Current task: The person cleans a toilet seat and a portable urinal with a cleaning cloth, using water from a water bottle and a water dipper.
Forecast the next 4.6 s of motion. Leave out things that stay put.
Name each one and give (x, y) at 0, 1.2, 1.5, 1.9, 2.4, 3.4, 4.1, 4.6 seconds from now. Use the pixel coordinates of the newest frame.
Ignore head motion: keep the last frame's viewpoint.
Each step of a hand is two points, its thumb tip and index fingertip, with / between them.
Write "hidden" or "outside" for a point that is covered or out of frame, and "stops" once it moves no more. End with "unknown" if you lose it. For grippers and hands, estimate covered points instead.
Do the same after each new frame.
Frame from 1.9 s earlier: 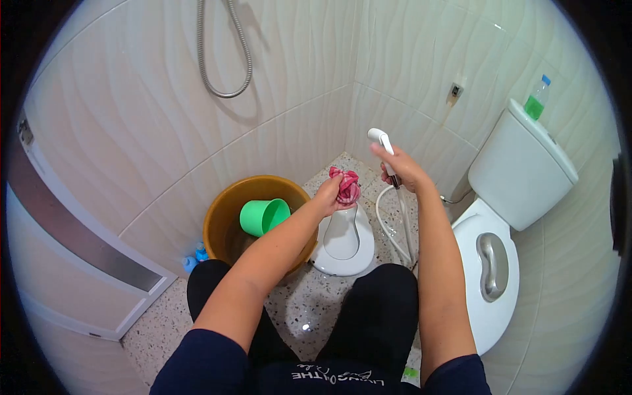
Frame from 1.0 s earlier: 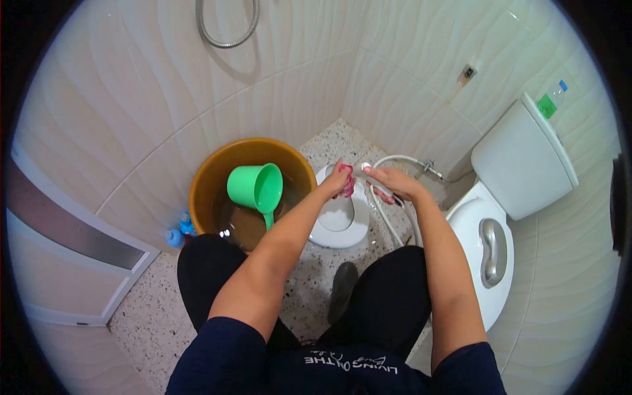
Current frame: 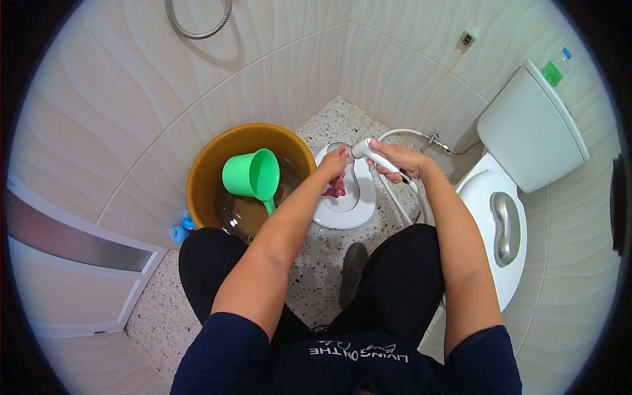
pink plaid cloth: (337, 183) (347, 169) (344, 165) (348, 178) (354, 177) (355, 165) (347, 163) (350, 154)
white bidet sprayer: (377, 159) (379, 161) (378, 161) (385, 164) (389, 163) (401, 155) (395, 160) (396, 159)
left hand: (347, 153)/(345, 146) (347, 154)/(345, 136) (348, 154)/(337, 131) (354, 155)/(354, 142) (369, 160)/(370, 146) (360, 137)/(362, 134) (359, 132)/(364, 127) (355, 128)/(361, 126)
right hand: (371, 139)/(372, 166) (371, 143)/(374, 167) (370, 144)/(373, 168) (374, 144)/(378, 165) (376, 155)/(372, 155) (384, 150)/(389, 156) (380, 166)/(381, 166) (379, 161)/(384, 164)

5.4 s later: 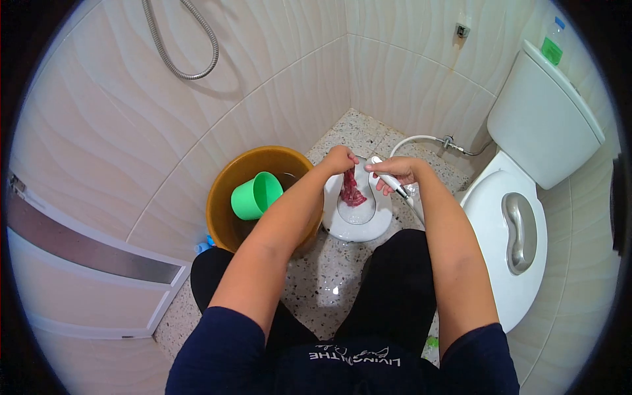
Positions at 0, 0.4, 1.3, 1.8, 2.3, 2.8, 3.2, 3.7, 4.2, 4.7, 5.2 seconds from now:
pink plaid cloth: (351, 187) (350, 168) (356, 162) (377, 177) (375, 176) (363, 184) (385, 175) (394, 154) (381, 164) (421, 150) (433, 142)
white bidet sprayer: (387, 178) (363, 194) (351, 226) stops
left hand: (351, 165)/(354, 164) (349, 143)/(355, 140) (343, 142)/(349, 136) (361, 156)/(379, 183) (355, 180)/(351, 205) (356, 169)/(366, 175) (392, 166)/(397, 170) (397, 162)/(393, 156) (387, 148)/(389, 162) (415, 148)/(417, 138) (424, 152)/(425, 129)
right hand: (367, 169)/(376, 179) (358, 195)/(367, 196) (364, 186)/(365, 177) (383, 162)/(386, 148) (385, 164)/(383, 154) (363, 182)/(367, 174) (387, 146)/(378, 158) (401, 144)/(403, 139) (391, 154)/(380, 142) (424, 159)/(427, 156) (432, 154)/(436, 133)

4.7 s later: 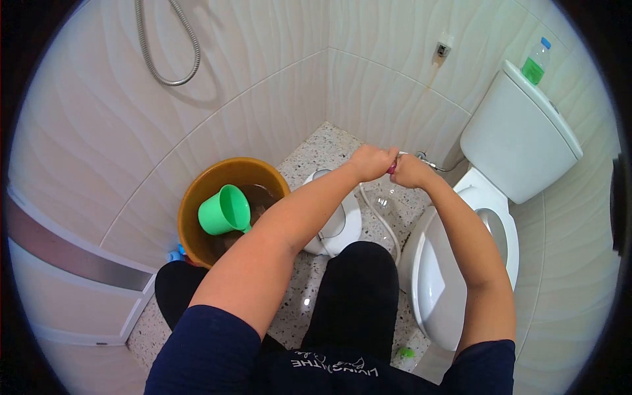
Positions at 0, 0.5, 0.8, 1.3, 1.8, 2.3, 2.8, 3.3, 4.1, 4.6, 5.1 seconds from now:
pink plaid cloth: (392, 167) (403, 160) (434, 153) (536, 262) (538, 355) (533, 373) (515, 371) (530, 386) hidden hidden hidden
left hand: (386, 165)/(388, 155) (395, 169)/(396, 146) (438, 175)/(437, 138) (510, 231)/(499, 225) (562, 316)/(564, 310) (553, 350)/(561, 350) (549, 330)/(551, 330) (512, 353)/(519, 348) (482, 377)/(488, 373) (485, 370)/(491, 365) (430, 288)/(437, 279)
right hand: (395, 176)/(397, 172) (402, 171)/(407, 150) (445, 146)/(448, 154) (568, 235)/(564, 230) (569, 342)/(566, 334) (567, 362)/(562, 357) (558, 358)/(555, 347) unknown

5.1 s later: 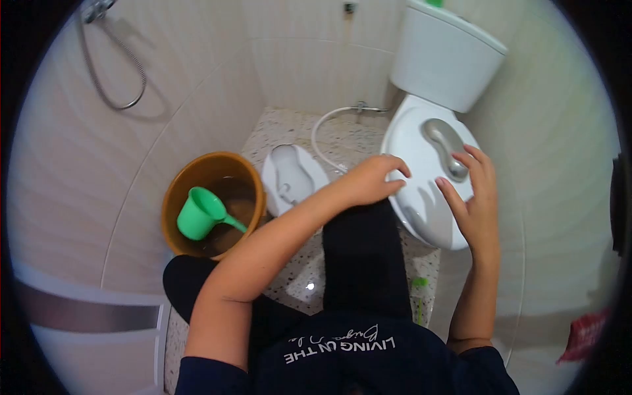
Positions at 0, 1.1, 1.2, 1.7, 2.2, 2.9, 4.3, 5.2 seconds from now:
white bidet sprayer: (287, 194) (284, 189) (285, 189) (290, 172) (299, 177) (311, 200) (318, 214) (326, 203)
left hand: (403, 184)/(406, 175) (264, 188)/(270, 179) (266, 189)/(270, 180) (266, 188)/(270, 181) (293, 170)/(287, 166) (285, 205)/(279, 210) (294, 218)/(287, 216) (301, 218)/(302, 203)
right hand: (448, 178)/(460, 159) (287, 199)/(290, 196) (290, 199)/(291, 197) (297, 180)/(300, 177) (304, 185)/(301, 189) (307, 214)/(310, 214) (316, 224)/(320, 222) (321, 213)/(324, 212)

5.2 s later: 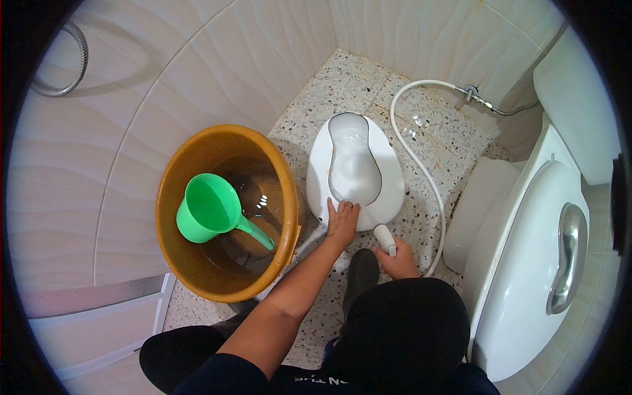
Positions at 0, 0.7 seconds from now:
white bidet sprayer: (387, 242) (401, 220)
right hand: (376, 249)/(380, 244) (389, 221)/(393, 224)

